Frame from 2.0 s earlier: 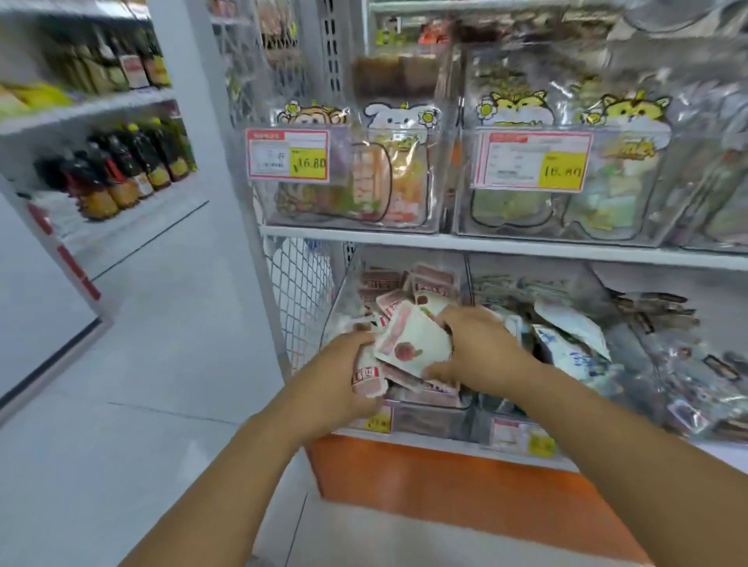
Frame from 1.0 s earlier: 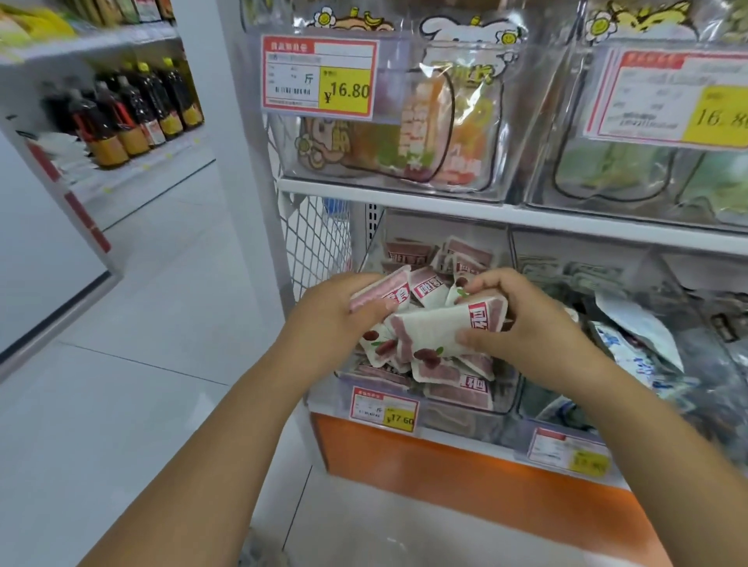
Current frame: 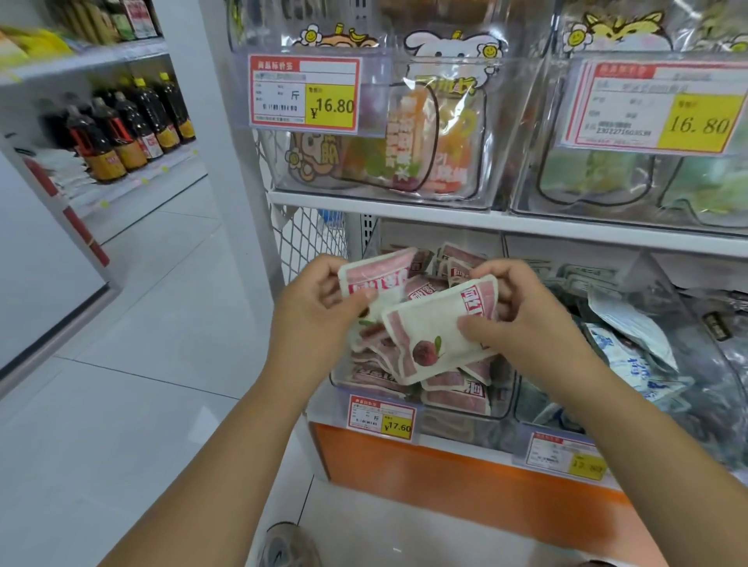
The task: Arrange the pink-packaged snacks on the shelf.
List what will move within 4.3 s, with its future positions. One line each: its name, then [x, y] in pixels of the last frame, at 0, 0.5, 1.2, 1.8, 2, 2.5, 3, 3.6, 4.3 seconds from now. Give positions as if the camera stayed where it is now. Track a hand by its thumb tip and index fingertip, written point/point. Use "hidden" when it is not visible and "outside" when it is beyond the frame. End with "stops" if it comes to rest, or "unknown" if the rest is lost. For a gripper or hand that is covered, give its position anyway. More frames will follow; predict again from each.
pink and white snack packet: [442, 330] [415, 333] [462, 316] [479, 372] [462, 386] [465, 403] stops
pink and white snack packet: [376, 289] [400, 294] [413, 309] [436, 339] [443, 348] [460, 371] [469, 374] stops
pink and white snack packet: hidden hidden hidden [420, 337] [421, 346] [454, 334] [461, 333] [461, 362] [465, 349]
left hand: [373, 293]/[365, 282] [395, 300]/[410, 282] [450, 328]/[444, 282] [434, 357]/[423, 295] [425, 337]/[407, 280] [427, 350]/[445, 312] [426, 361]/[446, 325] [376, 354]/[382, 308] [364, 390]/[364, 322]
right hand: [456, 319]/[469, 278] [421, 359]/[435, 280] [441, 341]/[445, 285] [479, 381]/[456, 314] [453, 397]/[433, 350] [451, 386]/[453, 374] [474, 330]/[493, 339] [446, 386]/[443, 346] [387, 345]/[388, 316]

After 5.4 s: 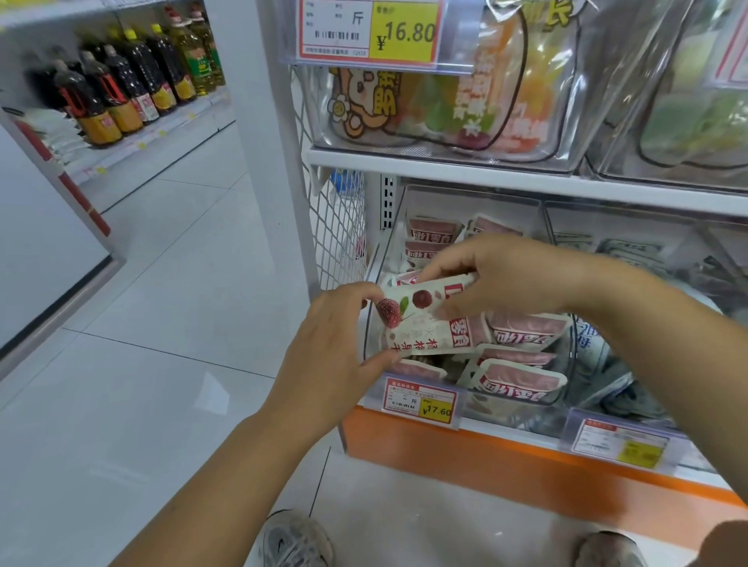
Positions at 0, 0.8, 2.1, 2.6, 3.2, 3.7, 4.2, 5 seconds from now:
pink and white snack packet: [430, 316] [373, 296] [423, 364] [421, 361] [423, 352] [426, 349] [430, 349] hidden
pink and white snack packet: hidden [443, 280] [443, 280] [443, 280] [443, 280] [414, 264] [433, 242] [438, 284]
left hand: [405, 351]/[389, 296] [362, 318]/[365, 286] [416, 357]/[420, 337] [402, 374]/[411, 364] [391, 351]/[413, 334] [394, 364]/[420, 341] [409, 372]/[422, 343] [412, 326]/[418, 315]
right hand: [433, 312]/[413, 296] [425, 375]/[430, 347] [430, 372]/[425, 372] [412, 339]/[429, 342] [411, 321]/[408, 329] [425, 334]/[422, 308] [447, 258]/[432, 259] [457, 304]/[474, 252]

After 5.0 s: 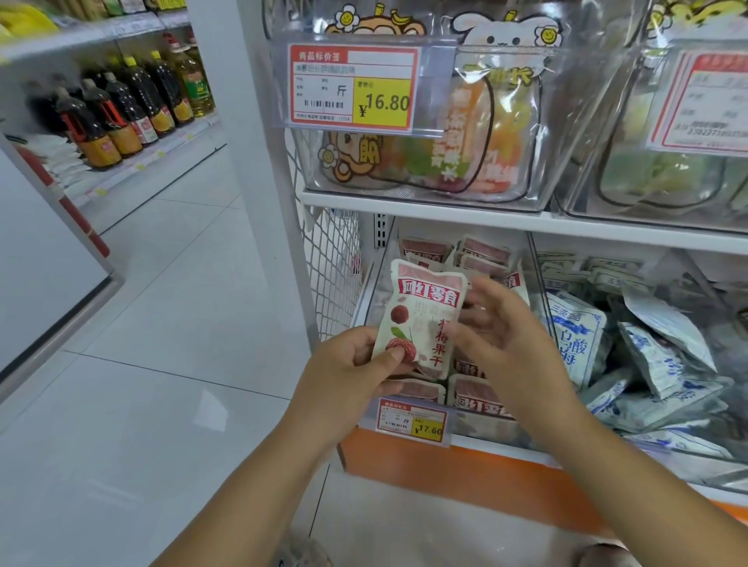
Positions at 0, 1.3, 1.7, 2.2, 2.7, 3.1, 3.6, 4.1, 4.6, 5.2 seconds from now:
pink and white snack packet: [421, 318] [328, 285] [337, 291] [337, 289] [353, 284] [435, 262] [417, 300] [426, 293] [454, 280] [424, 300]
left hand: [403, 350]/[409, 338] [339, 321]/[334, 301] [345, 323]/[338, 303] [347, 316]/[342, 299] [365, 313]/[355, 289] [422, 317]/[398, 264] [414, 379]/[410, 361] [414, 366]/[430, 346] [406, 341]/[406, 340] [411, 350]/[428, 331]
right hand: [444, 328]/[459, 278] [421, 347]/[415, 331] [425, 362]/[393, 340] [422, 328]/[412, 328] [431, 356]/[404, 336] [449, 265]/[454, 255] [425, 303]/[412, 281] [446, 297]/[445, 292] [452, 297]/[461, 286] [427, 318]/[413, 309]

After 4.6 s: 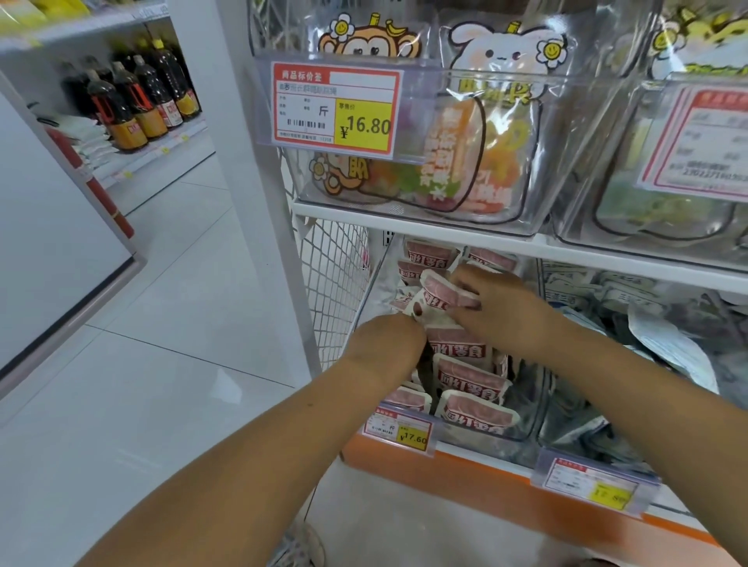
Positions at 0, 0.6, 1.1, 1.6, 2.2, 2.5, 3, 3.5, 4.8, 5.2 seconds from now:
pink and white snack packet: [439, 299] [413, 318] [407, 330] [413, 331] hidden hidden hidden hidden hidden hidden
pink and white snack packet: hidden hidden hidden hidden [420, 270] [420, 270] [420, 270] [420, 270] [420, 270] [406, 295]
left hand: [401, 347]/[402, 345] [403, 357]/[423, 339] [407, 364]/[408, 322] [384, 369]/[403, 341] [382, 314]/[410, 301] [399, 353]/[414, 322] [382, 337]/[383, 278] [368, 360]/[369, 291] [376, 353]/[382, 318] [421, 343]/[420, 306]
right hand: [448, 307]/[457, 297] [422, 326]/[409, 315] [415, 312]/[403, 324] [417, 299]/[398, 295] [414, 319]/[406, 325] [432, 323]/[416, 328] [420, 349]/[388, 296] [396, 351]/[388, 301] [391, 356]/[377, 326] [429, 310]/[418, 301]

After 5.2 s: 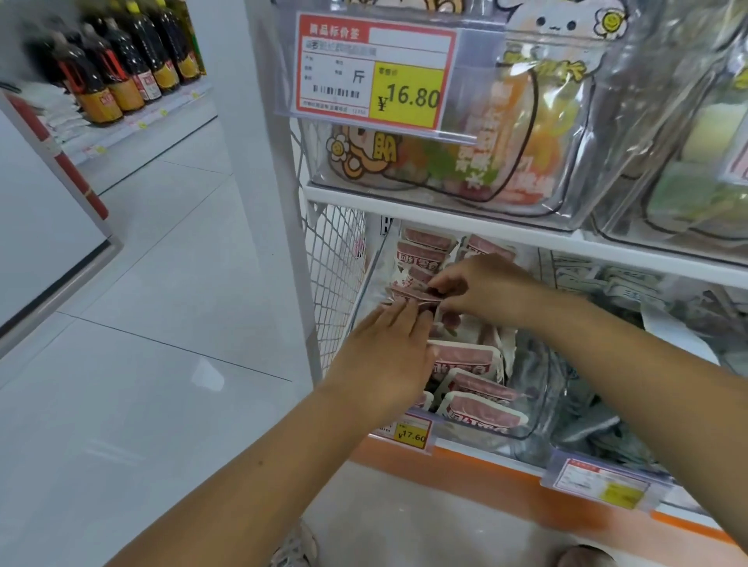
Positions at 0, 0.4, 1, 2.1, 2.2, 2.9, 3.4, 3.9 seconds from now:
pink and white snack packet: [482, 416] [482, 416] [482, 416] [482, 416] [482, 416] [469, 413] [452, 408] [436, 393]
left hand: [433, 339]/[429, 300] [436, 341]/[425, 297] [433, 337]/[419, 298] [393, 386]/[410, 336] [391, 389]/[408, 336] [385, 395]/[390, 365] [390, 387]/[392, 358] [385, 356]/[391, 338]
right hand: [438, 305]/[426, 295] [419, 305]/[410, 306] [416, 292]/[410, 301] [396, 345]/[411, 352] [399, 344]/[404, 347] [458, 388]/[475, 387] [448, 402]/[445, 390] [427, 396]/[430, 378]

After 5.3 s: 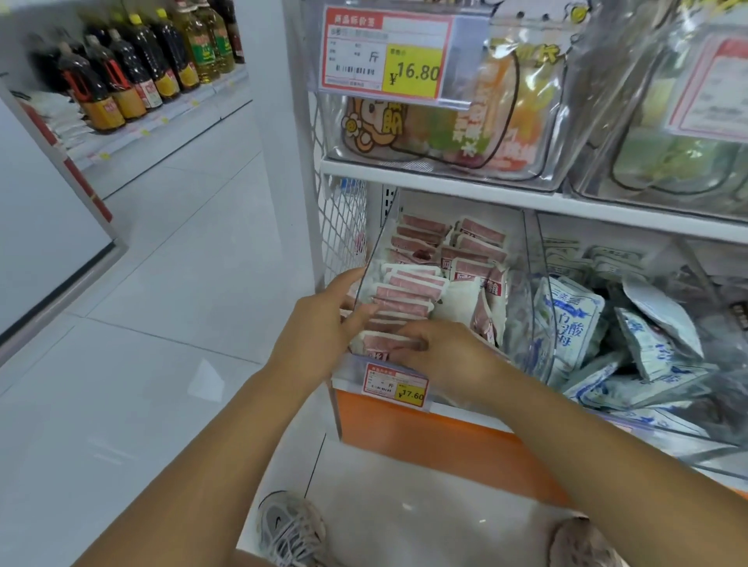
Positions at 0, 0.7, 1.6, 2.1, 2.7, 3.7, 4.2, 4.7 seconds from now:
pink and white snack packet: [413, 250] [488, 254] [413, 241] [459, 234] [420, 246] stops
pink and white snack packet: hidden hidden hidden hidden [470, 313] [477, 295] [476, 277] [476, 292]
left hand: [377, 303]/[367, 261] [440, 289]/[436, 255] [445, 289]/[428, 258] [453, 301]/[450, 267] [457, 354]/[471, 339] [460, 355]/[465, 315] [454, 369]/[467, 363] [452, 367]/[465, 357]
right hand: [389, 353]/[382, 345] [518, 240]/[517, 240] [425, 245]/[415, 240] [482, 220]/[476, 227] [479, 365]/[472, 368] [471, 350]/[453, 356] [478, 351]/[439, 297] [475, 291]/[467, 275]

